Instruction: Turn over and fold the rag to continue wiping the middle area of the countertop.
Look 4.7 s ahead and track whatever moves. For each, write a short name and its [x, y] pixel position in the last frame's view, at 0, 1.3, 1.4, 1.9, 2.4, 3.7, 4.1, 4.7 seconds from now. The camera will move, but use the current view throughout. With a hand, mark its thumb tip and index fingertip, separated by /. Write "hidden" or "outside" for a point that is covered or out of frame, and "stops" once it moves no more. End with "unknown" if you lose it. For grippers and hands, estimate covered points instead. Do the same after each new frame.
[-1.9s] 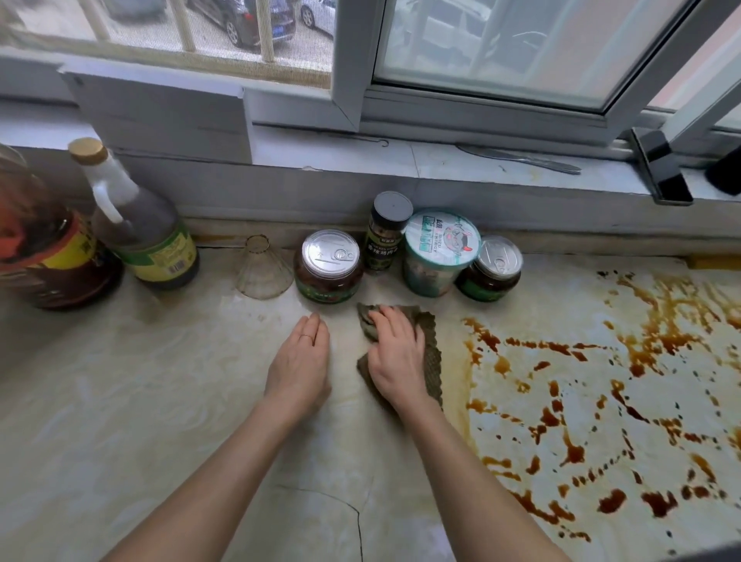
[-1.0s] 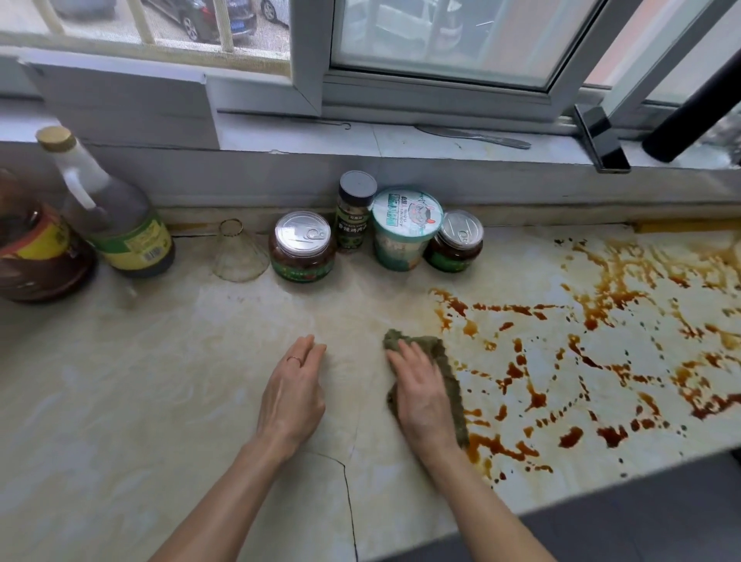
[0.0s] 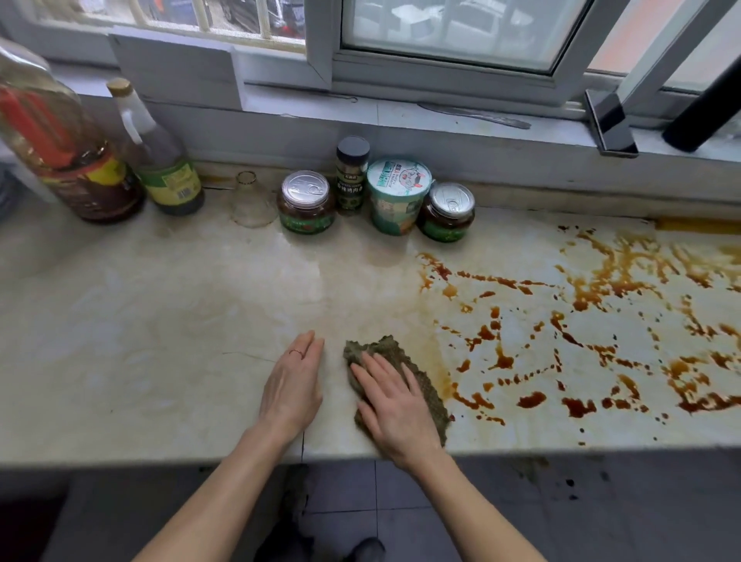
olive green rag: [397, 389] [489, 397] [498, 390] [461, 385] [450, 368] [418, 281] [441, 286] [469, 284]
left hand: [304, 367]/[316, 327] [338, 393]/[347, 353] [340, 395]/[348, 356] [342, 395]/[349, 355] [361, 378]/[368, 340] [354, 291]/[360, 259] [376, 285]/[385, 251] [372, 284]/[385, 250]
right hand: [360, 396]/[356, 361] [453, 408]/[444, 378] [467, 389]/[464, 366] [423, 388]/[417, 354] [414, 368]/[407, 335] [380, 271]/[384, 244] [406, 270]/[414, 248] [439, 268]/[454, 248]

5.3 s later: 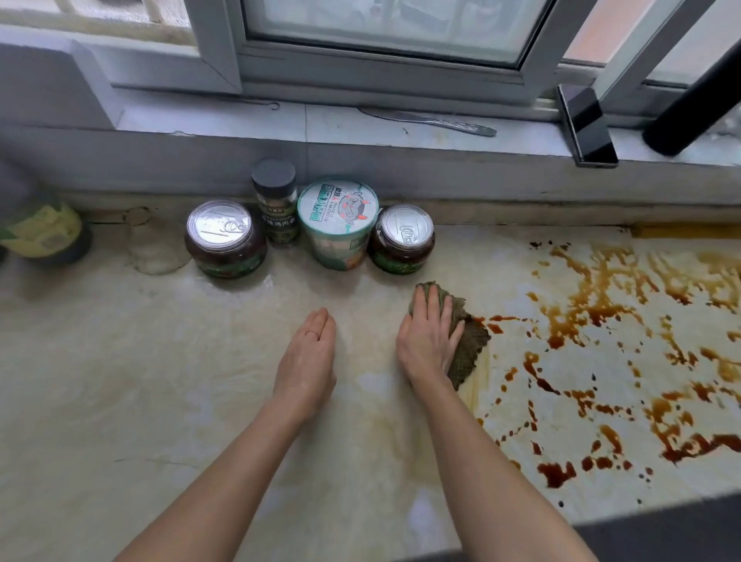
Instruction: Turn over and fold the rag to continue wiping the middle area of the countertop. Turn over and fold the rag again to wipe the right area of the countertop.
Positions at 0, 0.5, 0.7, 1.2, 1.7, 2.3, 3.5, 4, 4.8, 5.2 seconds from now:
olive green rag: [447, 334] [444, 365] [443, 360] [450, 416] [449, 429] [487, 470] [555, 456] [549, 460] [578, 400] [543, 434]
left hand: [319, 353]/[327, 299] [315, 352]/[327, 300] [312, 352]/[325, 299] [323, 354]/[332, 306] [366, 405]/[367, 352] [388, 447]/[386, 392] [564, 497]/[555, 467] [550, 463]/[561, 440] [492, 413]/[501, 381] [451, 458]/[425, 431]
right hand: [412, 316]/[425, 287] [408, 346]/[414, 315] [409, 340]/[413, 309] [412, 409]/[404, 372] [420, 405]/[423, 367] [447, 479]/[435, 434] [584, 454]/[600, 463] [582, 409]/[573, 422] [668, 381]/[654, 371] [626, 419]/[640, 417]

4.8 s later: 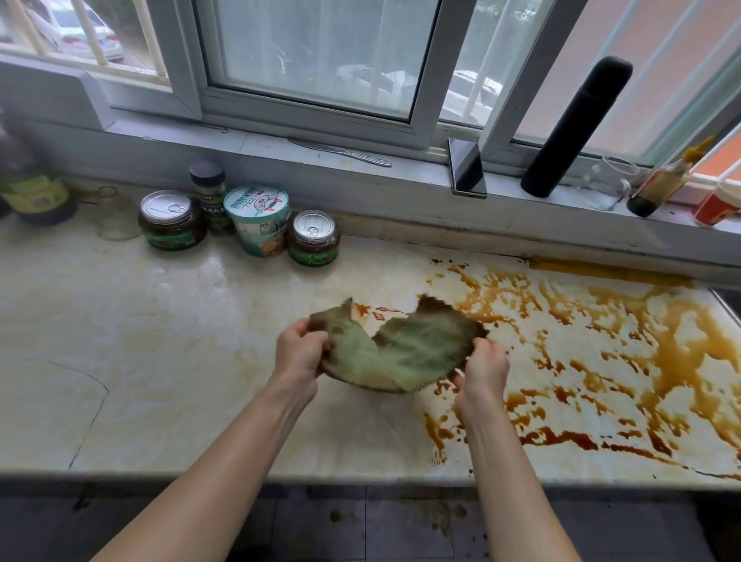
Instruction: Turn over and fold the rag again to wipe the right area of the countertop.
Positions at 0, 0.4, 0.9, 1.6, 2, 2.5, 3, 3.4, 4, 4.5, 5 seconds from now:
olive green rag: [398, 350] [381, 388] [387, 386] [374, 376] [373, 391] [359, 399] [373, 406] [426, 407] [484, 429] [479, 417] [434, 383]
left hand: [325, 350]/[334, 324] [296, 395]/[282, 373] [369, 363]/[399, 349] [321, 357]/[346, 357] [293, 347]/[312, 322] [289, 367]/[302, 331] [288, 369]/[302, 330] stops
right hand: [477, 344]/[466, 335] [457, 386]/[469, 385] [392, 404]/[401, 404] [352, 399]/[360, 385] [326, 401]/[333, 367] [324, 405]/[321, 381] [349, 409]/[337, 389] [402, 400]/[398, 378] [453, 431]/[451, 408] [460, 416]/[449, 391] [410, 373]/[406, 352]

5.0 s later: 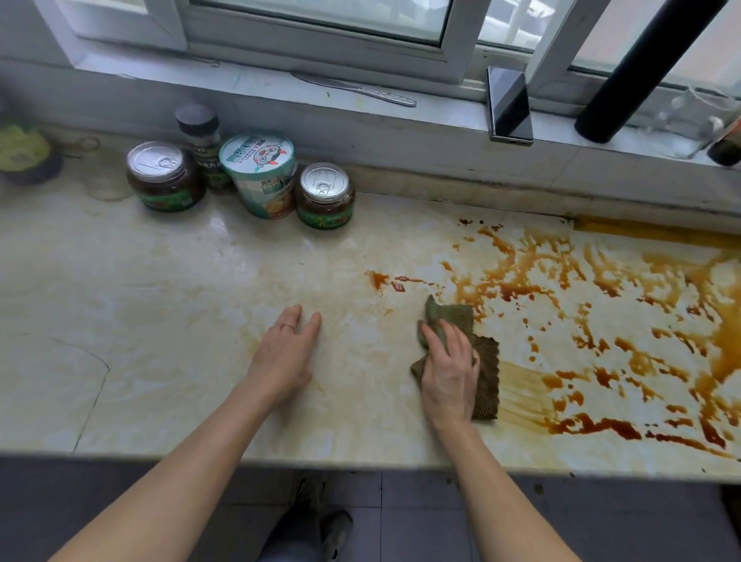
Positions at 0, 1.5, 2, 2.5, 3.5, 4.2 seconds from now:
olive green rag: [459, 363] [388, 292] [419, 309] [446, 324] [486, 339] [456, 363]
left hand: [301, 351]/[314, 303] [313, 308]/[328, 283] [341, 309]/[356, 284] [367, 314]/[376, 276] [369, 316]/[377, 278] [372, 323]/[377, 281]
right hand: [433, 352]/[428, 328] [360, 292]/[358, 266] [389, 297]/[395, 277] [411, 312]/[417, 286] [465, 334]/[459, 299] [431, 371]/[417, 346]

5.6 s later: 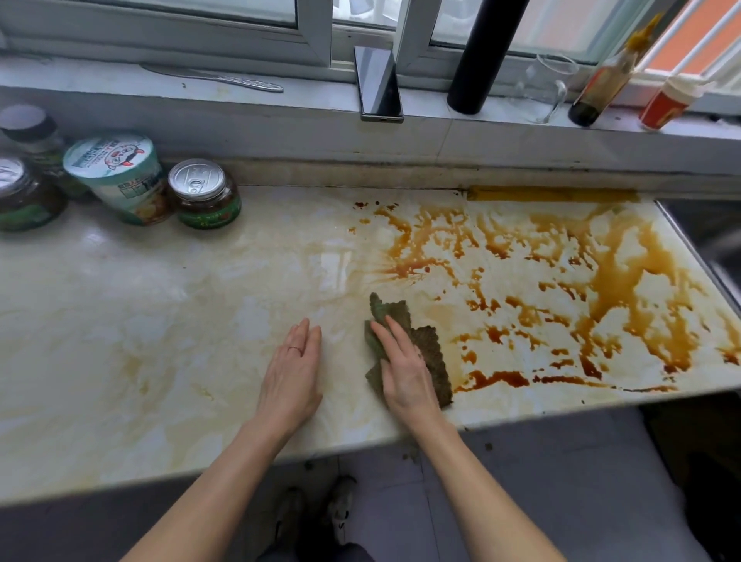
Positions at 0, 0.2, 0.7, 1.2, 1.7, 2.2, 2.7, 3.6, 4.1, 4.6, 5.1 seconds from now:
olive green rag: [409, 353] [413, 367] [413, 385] [428, 389] [502, 382] [491, 348] [466, 331] [386, 290] [362, 283] [365, 254] [365, 227]
left hand: [304, 369]/[313, 316] [316, 373]/[326, 324] [319, 375]/[324, 332] [327, 382]/[323, 335] [334, 380]/[321, 334] [335, 379]/[322, 333] [333, 382]/[324, 334] [318, 349]/[323, 339] [293, 303]/[302, 283] [306, 255]/[310, 233] [309, 246]/[312, 217]
right hand: [387, 359]/[373, 323] [387, 379]/[377, 349] [383, 439]/[373, 384] [412, 452]/[391, 398] [486, 401]/[469, 379] [454, 361]/[442, 334] [430, 341]/[419, 313] [359, 295]/[341, 273] [332, 293]/[317, 267] [336, 257]/[322, 228] [342, 218]/[336, 196]

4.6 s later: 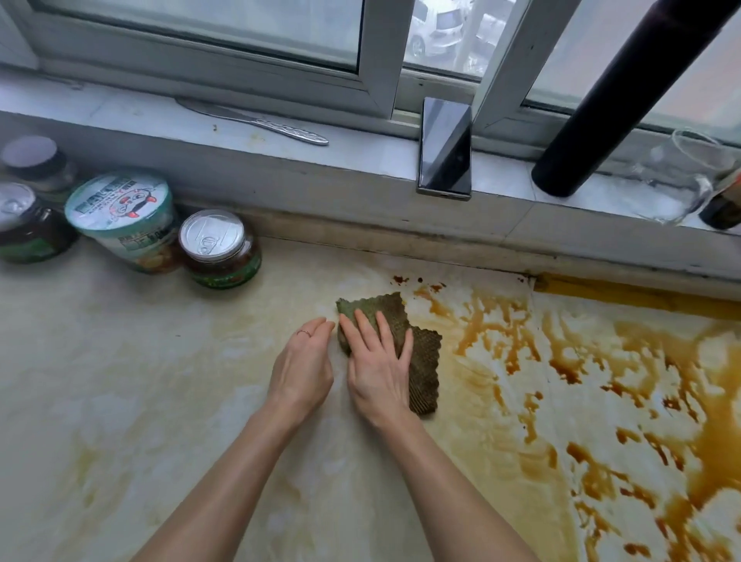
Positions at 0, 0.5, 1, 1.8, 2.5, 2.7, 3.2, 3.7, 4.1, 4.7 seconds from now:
olive green rag: [390, 352] [397, 315] [436, 313] [476, 317] [460, 345] [493, 358] [490, 397] [500, 429] [514, 445] [495, 482]
left hand: [318, 345]/[329, 314] [325, 330]/[336, 293] [326, 334]/[334, 290] [330, 336]/[334, 290] [334, 338]/[335, 294] [331, 340]/[334, 295] [333, 341]/[334, 296] [334, 344]/[334, 296] [329, 344]/[335, 298] [359, 369]/[361, 325]
right hand: [354, 349]/[345, 310] [371, 299]/[370, 270] [400, 294]/[411, 267] [444, 293]/[461, 271] [434, 334]/[434, 301] [461, 337]/[473, 307] [455, 367]/[468, 334] [462, 399]/[473, 363] [479, 420]/[482, 383] [452, 459]/[454, 416]

